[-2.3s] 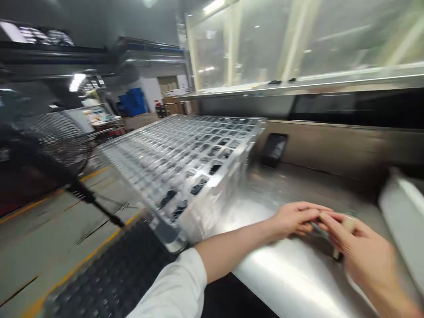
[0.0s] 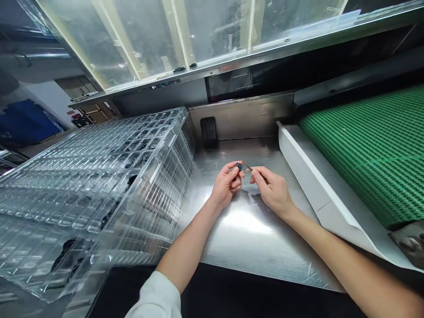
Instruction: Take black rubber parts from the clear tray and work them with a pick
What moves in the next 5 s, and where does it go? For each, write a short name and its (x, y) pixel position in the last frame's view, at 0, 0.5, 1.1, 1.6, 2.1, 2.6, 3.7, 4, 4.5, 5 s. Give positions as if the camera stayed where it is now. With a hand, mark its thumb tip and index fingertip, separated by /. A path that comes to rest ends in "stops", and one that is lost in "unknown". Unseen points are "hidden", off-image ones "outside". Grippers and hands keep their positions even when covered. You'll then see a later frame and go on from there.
cream-handled metal pick: (255, 172) (256, 176) (260, 177) (261, 176) (261, 176) (261, 177) (262, 177) (252, 184) (247, 187) (263, 178)
small black rubber part: (239, 167) (243, 168) (243, 168) (243, 168) (243, 167) (242, 167) (248, 183) (238, 179) (240, 175) (248, 181)
left hand: (242, 168)/(241, 164) (244, 170)/(244, 164) (244, 169)/(245, 165) (245, 169)/(246, 166) (244, 169)/(246, 165) (244, 168)/(245, 165) (256, 178)/(252, 178) (237, 175)/(238, 173) (238, 173)/(240, 172) (247, 176)/(244, 178)
right hand: (254, 171)/(249, 176) (251, 173)/(249, 178) (251, 173)/(249, 178) (252, 172)/(252, 178) (252, 172)/(252, 180) (252, 173)/(252, 180) (253, 173)/(259, 181) (243, 183)/(245, 181) (237, 187)/(240, 182) (252, 174)/(249, 179)

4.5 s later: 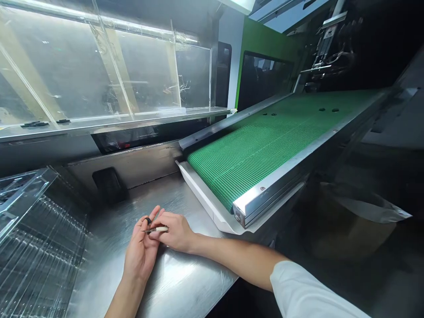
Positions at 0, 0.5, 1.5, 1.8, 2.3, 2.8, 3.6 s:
cream-handled metal pick: (160, 230) (169, 214) (172, 208) (169, 215) (170, 210) (163, 212) (167, 215)
small black rubber part: (149, 222) (157, 224) (158, 222) (155, 219) (157, 217) (147, 215) (146, 216)
left hand: (147, 220)/(148, 218) (154, 219)/(154, 222) (160, 218)/(162, 215) (160, 219)/(160, 210) (159, 218)/(160, 210) (147, 217)/(150, 208) (147, 216)/(151, 208)
right hand: (150, 235)/(151, 229) (158, 216)/(158, 221) (158, 214)/(160, 218) (158, 216)/(159, 219) (157, 213)/(162, 219) (158, 213)/(160, 220) (157, 215)/(165, 222)

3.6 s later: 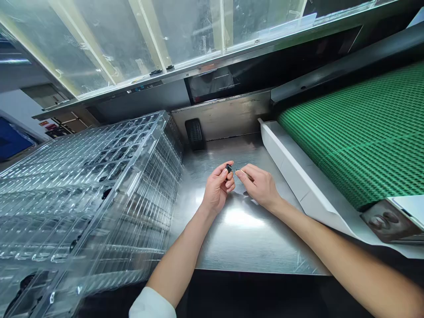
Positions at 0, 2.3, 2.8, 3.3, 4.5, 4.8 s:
cream-handled metal pick: (246, 175) (242, 180) (241, 181) stops
small black rubber part: (229, 169) hidden outside hidden hidden hidden

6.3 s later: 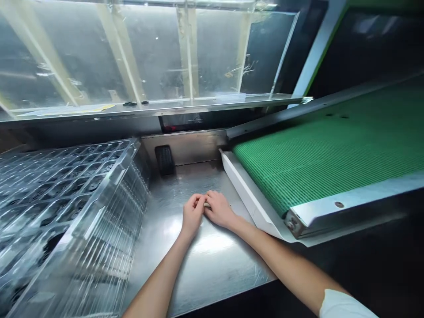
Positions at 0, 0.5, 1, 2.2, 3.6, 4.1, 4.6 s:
cream-handled metal pick: (207, 205) (207, 204) hidden (216, 206) stops
pair of small black rubber parts: (337, 116) (337, 116) (337, 116) (337, 116) hidden hidden (210, 190)
left hand: (206, 196)/(206, 202) (204, 195)/(206, 204) (206, 195)/(206, 207) (205, 197)/(208, 204) (203, 195)/(208, 201) (202, 190)/(208, 194) (184, 190)/(194, 193)

